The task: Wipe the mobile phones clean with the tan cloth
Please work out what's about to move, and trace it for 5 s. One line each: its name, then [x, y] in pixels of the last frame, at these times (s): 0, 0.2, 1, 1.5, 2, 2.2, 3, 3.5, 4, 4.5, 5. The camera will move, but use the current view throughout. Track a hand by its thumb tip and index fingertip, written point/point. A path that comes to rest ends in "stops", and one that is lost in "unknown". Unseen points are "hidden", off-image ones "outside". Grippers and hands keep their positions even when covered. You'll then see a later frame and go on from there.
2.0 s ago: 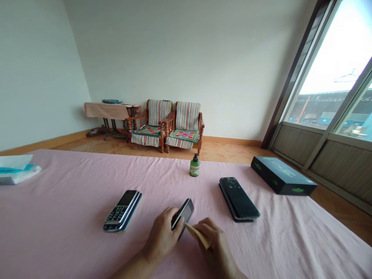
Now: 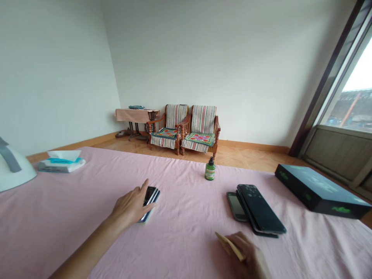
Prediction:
tan cloth: [230, 246] [230, 247] [238, 234] [211, 213] [206, 229] [206, 219] [206, 219] [206, 222] [205, 224] [210, 221] [210, 220]
silver and black keypad phone: [148, 199] [149, 199] [204, 230] stops
left hand: [151, 200]/[148, 180] [150, 201]/[151, 182] [209, 242]/[204, 205] [203, 263]/[206, 202] [206, 264]/[203, 197] [205, 263]/[203, 198] [205, 261]/[201, 196] [205, 262]/[201, 196] stops
right hand: [224, 242]/[220, 246] [224, 244]/[220, 246] [239, 232]/[231, 225] [215, 213]/[208, 209] [211, 233]/[203, 234] [208, 222]/[202, 223] [203, 217]/[198, 220] [203, 217]/[195, 216] [206, 223]/[197, 225] [214, 222]/[204, 221] [210, 217]/[204, 221]

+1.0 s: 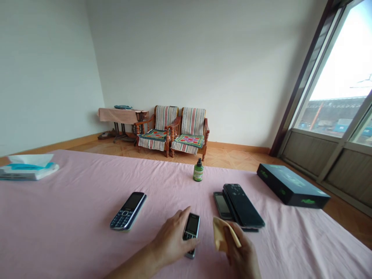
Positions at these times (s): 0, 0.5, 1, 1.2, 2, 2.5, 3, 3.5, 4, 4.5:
tan cloth: [223, 233] [198, 215] [193, 232] [193, 222] [193, 222] [193, 224] [193, 227] [197, 223] [197, 222] [200, 222]
left hand: [196, 244]/[192, 207] [190, 267]/[194, 205] [193, 268]/[191, 200] [192, 267]/[190, 200] [191, 264]/[188, 198] [192, 265]/[189, 199] [192, 266]/[189, 200] [192, 268]/[188, 199] stops
right hand: [224, 231]/[217, 225] [201, 215]/[196, 211] [198, 236]/[190, 237] [195, 224]/[189, 226] [191, 220]/[185, 223] [190, 220]/[183, 219] [193, 226]/[184, 228] [201, 223]/[191, 224] [198, 219]/[191, 224] [202, 222]/[196, 229]

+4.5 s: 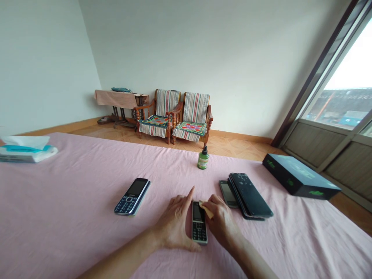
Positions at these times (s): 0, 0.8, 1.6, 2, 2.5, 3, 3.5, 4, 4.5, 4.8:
tan cloth: [206, 209] [209, 217] [204, 215] [203, 223] [206, 223] [197, 217] [197, 215] hidden hidden hidden
left hand: [200, 252]/[195, 187] [199, 255]/[198, 203] [199, 253]/[198, 205] [199, 253]/[198, 205] [199, 255]/[198, 207] [199, 254]/[198, 206] [197, 252]/[198, 206] stops
right hand: [208, 210]/[202, 216] [210, 216]/[206, 224] [205, 216]/[205, 228] [203, 220]/[201, 230] [205, 222]/[202, 232] [203, 218]/[197, 225] [202, 225]/[193, 227] [203, 222]/[193, 221] [200, 217]/[194, 221] [199, 210]/[197, 216]

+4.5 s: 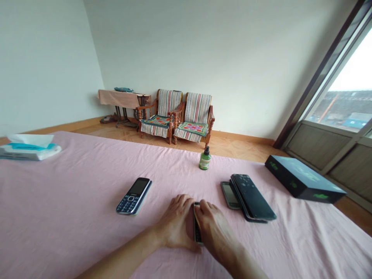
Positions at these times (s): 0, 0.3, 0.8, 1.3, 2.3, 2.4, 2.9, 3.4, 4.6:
tan cloth: hidden hidden hidden [203, 218] [204, 227] [201, 231] [208, 226] [208, 225] [209, 232]
right hand: [201, 218]/[196, 222] [201, 211]/[199, 217] [202, 209]/[198, 212] [206, 222]/[203, 232] [208, 227]/[201, 237] [206, 227]/[200, 240] [214, 229]/[203, 233] [212, 227]/[203, 232] [212, 231]/[201, 236]

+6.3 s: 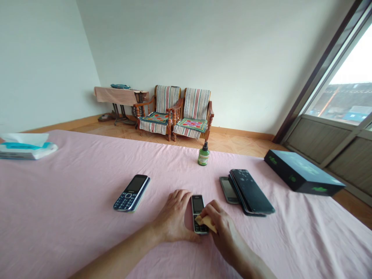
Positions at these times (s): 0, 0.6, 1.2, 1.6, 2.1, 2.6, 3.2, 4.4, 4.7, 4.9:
left hand: [200, 241]/[197, 197] [200, 242]/[197, 197] [200, 243]/[197, 198] [201, 243]/[197, 198] [199, 242]/[197, 197] [196, 241]/[197, 196] [196, 234]/[195, 194] stops
right hand: [211, 222]/[201, 223] [211, 225]/[200, 228] [207, 221]/[204, 231] [205, 219]/[206, 232] [205, 218]/[203, 228] [201, 218]/[199, 228] [204, 220]/[201, 230] [201, 220]/[198, 229] [200, 219]/[196, 230] [205, 221]/[202, 234]

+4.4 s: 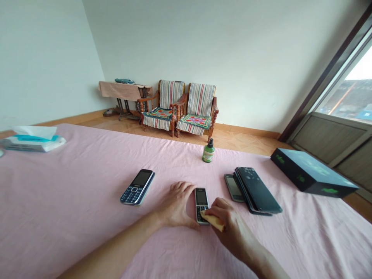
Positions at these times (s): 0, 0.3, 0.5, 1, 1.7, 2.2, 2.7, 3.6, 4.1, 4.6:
tan cloth: [213, 221] [209, 221] [215, 224] [208, 225] [207, 223] [205, 222] [214, 212] [217, 222] [216, 219] [212, 218]
right hand: [206, 215]/[203, 225] [205, 215]/[201, 225] [210, 217]/[207, 229] [205, 218]/[202, 229] [205, 218]/[201, 228] [206, 218]/[202, 227] [210, 210]/[205, 212] [216, 220]/[204, 225] [214, 216]/[205, 221] [209, 215]/[206, 223]

